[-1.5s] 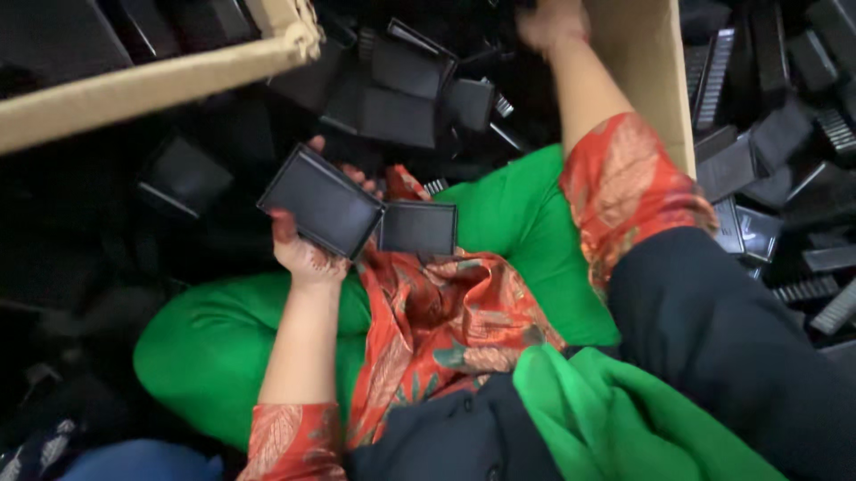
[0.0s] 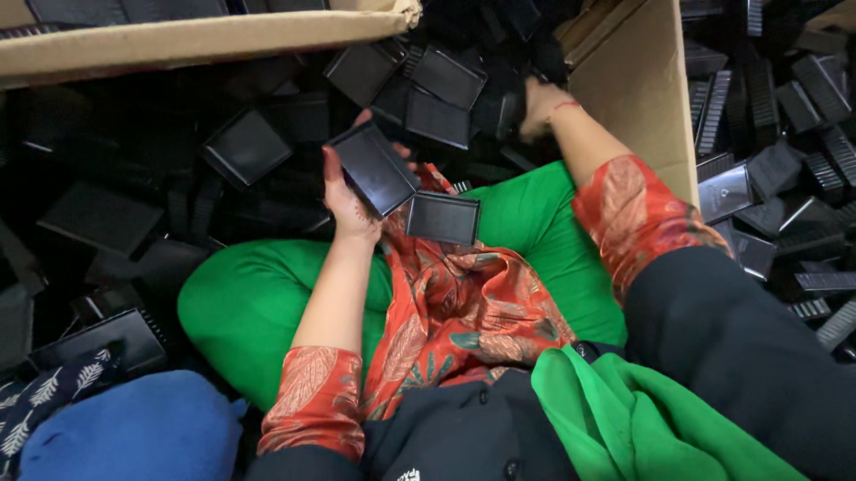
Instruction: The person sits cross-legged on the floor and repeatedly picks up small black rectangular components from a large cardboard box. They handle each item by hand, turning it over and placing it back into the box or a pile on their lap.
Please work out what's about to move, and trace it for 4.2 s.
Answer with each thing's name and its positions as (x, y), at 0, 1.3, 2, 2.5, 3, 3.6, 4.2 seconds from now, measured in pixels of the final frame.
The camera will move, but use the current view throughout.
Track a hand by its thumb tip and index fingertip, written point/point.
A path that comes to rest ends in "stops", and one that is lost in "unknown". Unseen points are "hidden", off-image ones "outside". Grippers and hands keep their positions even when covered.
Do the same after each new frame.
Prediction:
black plastic case tray: (373, 168) (392, 192) hidden hidden hidden hidden hidden
black plastic case lid: (500, 107) (408, 183) hidden hidden hidden hidden hidden
black plastic case tray: hidden hidden hidden (390, 134) (358, 177) (370, 181) (371, 163)
black plastic case lid: hidden hidden hidden hidden hidden (446, 89) (486, 78)
left hand: (318, 149)/(365, 113) (397, 185)/(371, 153) (236, 177)/(292, 147) (354, 152)/(372, 156) (309, 168)/(340, 144) (325, 159)/(381, 148) (379, 163)/(338, 121)
right hand: (522, 142)/(530, 85) (414, 223)/(407, 172) unknown

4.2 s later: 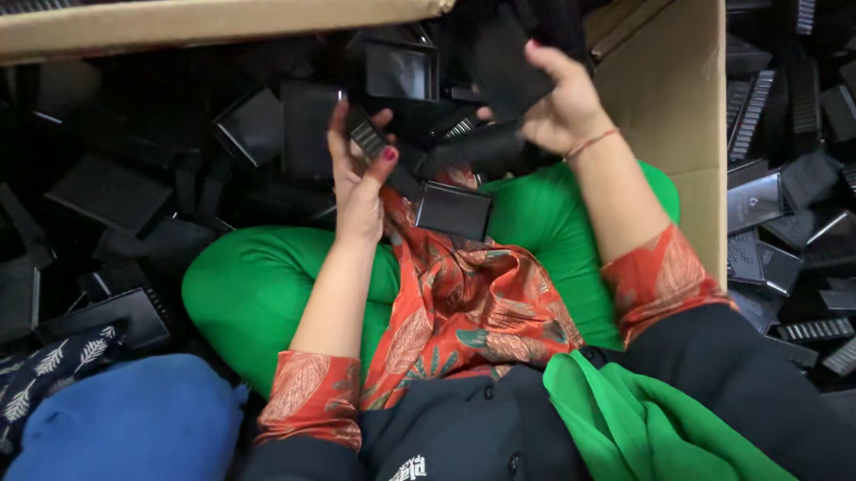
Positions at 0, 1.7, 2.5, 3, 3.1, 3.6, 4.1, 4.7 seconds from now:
black plastic case tray: hidden (388, 156) (409, 174) (374, 153) (376, 158) (400, 154) (410, 166) (409, 171)
black plastic case tray: hidden hidden (451, 243) (430, 251) stops
black plastic case lid: hidden hidden hidden hidden hidden (463, 96) (429, 149) (423, 155)
left hand: (391, 152)/(351, 105) (275, 147)/(338, 138) (396, 179)/(411, 142) (354, 148)/(361, 104) (357, 144)/(367, 103) (403, 151)/(378, 103) (421, 179)/(388, 112) (429, 194)/(394, 125)
right hand: (523, 55)/(499, 48) (473, 61)/(477, 31) (432, 142)/(422, 119) (487, 118)/(477, 83) (485, 122)/(466, 83) (483, 89)/(481, 68) (448, 204)/(432, 143) (440, 196)/(427, 152)

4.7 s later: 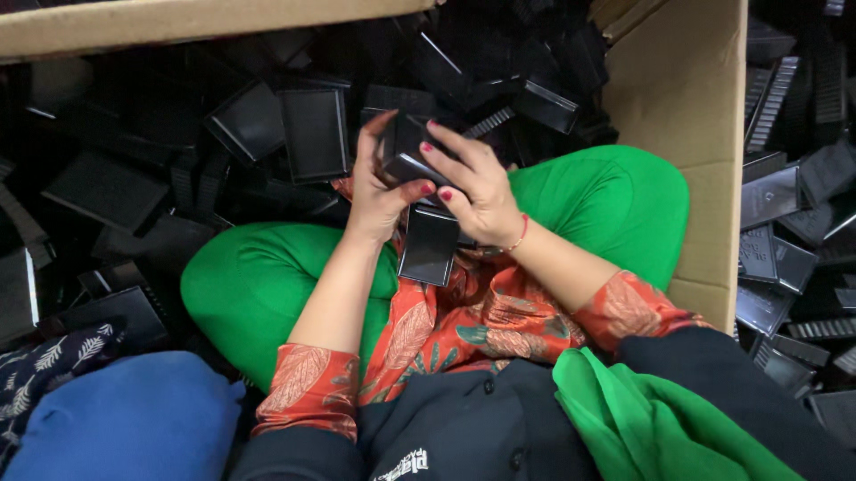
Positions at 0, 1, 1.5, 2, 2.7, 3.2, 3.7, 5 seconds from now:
black plastic case tray: (428, 246) (428, 246) (423, 197) (368, 153) (376, 147) (394, 137) (425, 157) (377, 220)
black plastic case lid: hidden hidden hidden hidden (447, 68) (475, 78) (443, 143) (385, 206)
left hand: (427, 188)/(392, 116) (241, 151)/(316, 128) (306, 128)/(350, 124) (321, 137)/(388, 135) (332, 129)/(397, 131) (396, 129)/(385, 106) (436, 181)/(406, 99) (288, 187)/(342, 160)
right hand: (439, 190)/(425, 144) (436, 104)/(450, 69) (445, 247)/(450, 236) (502, 73)/(501, 60) (482, 78)/(474, 33) (484, 91)/(476, 74) (456, 188)/(446, 129) (426, 236)/(404, 203)

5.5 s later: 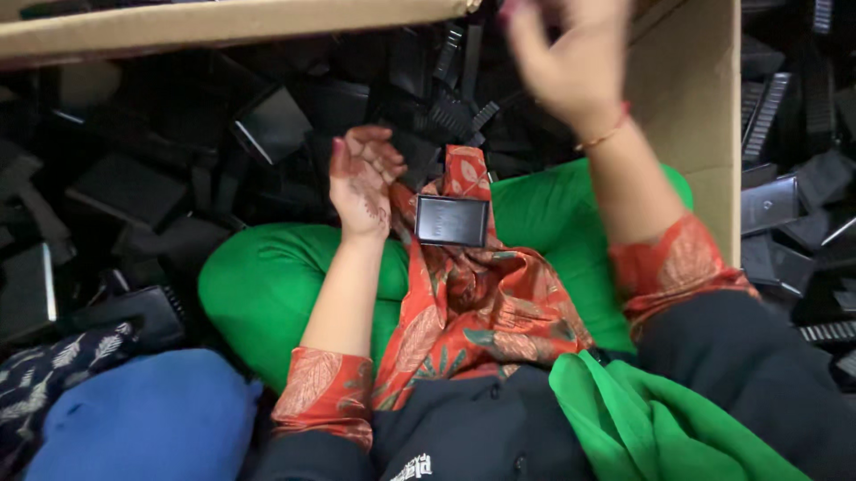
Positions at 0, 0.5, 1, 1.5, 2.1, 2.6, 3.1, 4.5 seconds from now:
black plastic case tray: hidden (451, 82) (397, 165) (406, 180) (415, 169) (409, 166) (408, 166) hidden
black plastic case lid: hidden hidden hidden (437, 132) (436, 152) (424, 155) (422, 155) hidden
left hand: (335, 142)/(381, 136) (439, 172)/(393, 125) (353, 163)/(374, 117) (369, 153)/(391, 112) (403, 166)/(399, 116) (425, 177)/(395, 127) (429, 182)/(396, 132) (390, 138)/(406, 150)

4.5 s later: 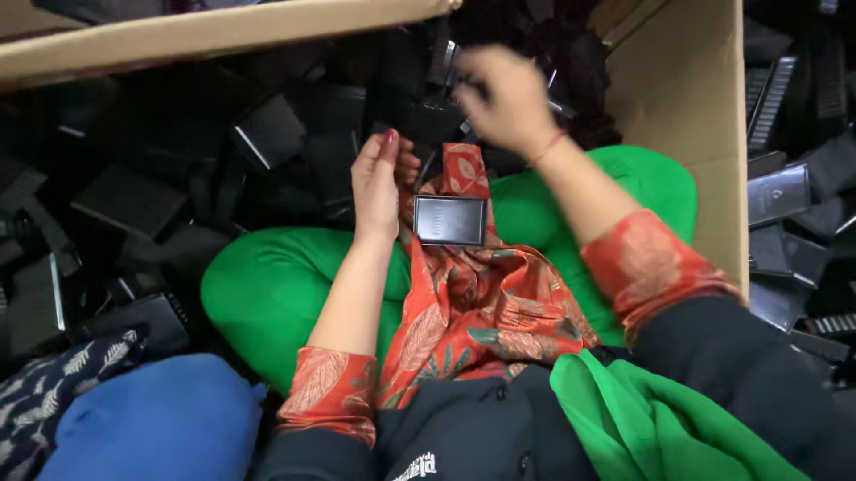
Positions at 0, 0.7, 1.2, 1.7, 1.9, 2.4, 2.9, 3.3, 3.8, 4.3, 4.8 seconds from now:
black plastic case tray: hidden (380, 167) (387, 166) (388, 169) (391, 167) (395, 168) (398, 158) (330, 181) (358, 162) (357, 150) (411, 176)
black plastic case lid: hidden hidden hidden hidden hidden hidden (516, 28) (463, 93) (417, 158) (442, 133) (436, 160)
left hand: (388, 137)/(404, 149) (370, 176)/(394, 129) (330, 148)/(387, 112) (331, 149)/(386, 114) (335, 149)/(390, 113) (342, 149)/(394, 115) (348, 139)/(398, 107) (262, 185)/(320, 117) (297, 161)/(318, 108) (362, 163)/(325, 102) (424, 186)/(398, 120)
right hand: (462, 90)/(461, 65) (446, 90)/(449, 85) (496, 89)/(500, 65) (538, 36)/(552, 31) (514, 64)/(543, 25) (523, 51)/(522, 12) (506, 54)/outside (484, 96)/(461, 54) (426, 149)/(425, 116) (447, 159)/(443, 98) (457, 183)/(443, 138)

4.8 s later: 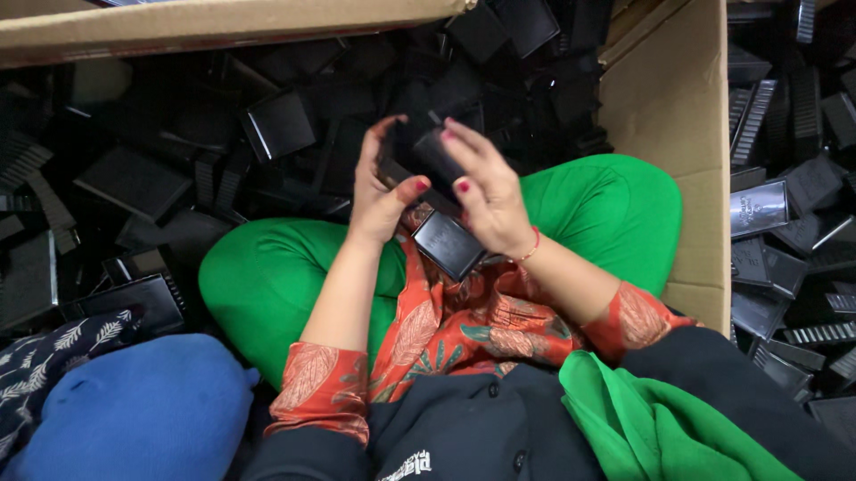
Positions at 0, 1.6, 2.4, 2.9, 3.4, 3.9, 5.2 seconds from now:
black plastic case tray: hidden (449, 175) (402, 166) (401, 170) (421, 165) (426, 176) (405, 200)
black plastic case lid: hidden hidden hidden hidden (479, 87) (450, 177) (560, 101)
left hand: (425, 184)/(402, 120) (286, 151)/(353, 141) (413, 174)/(378, 115) (356, 142)/(390, 114) (408, 161)/(393, 115) (428, 175)/(410, 122) (351, 138)/(302, 113)
right hand: (458, 182)/(446, 137) (550, 9)/(567, 11) (469, 120)/(465, 110) (530, 83)/(530, 83) (496, 103)/(492, 84) (455, 230)/(443, 144) (573, 117)/(565, 84)

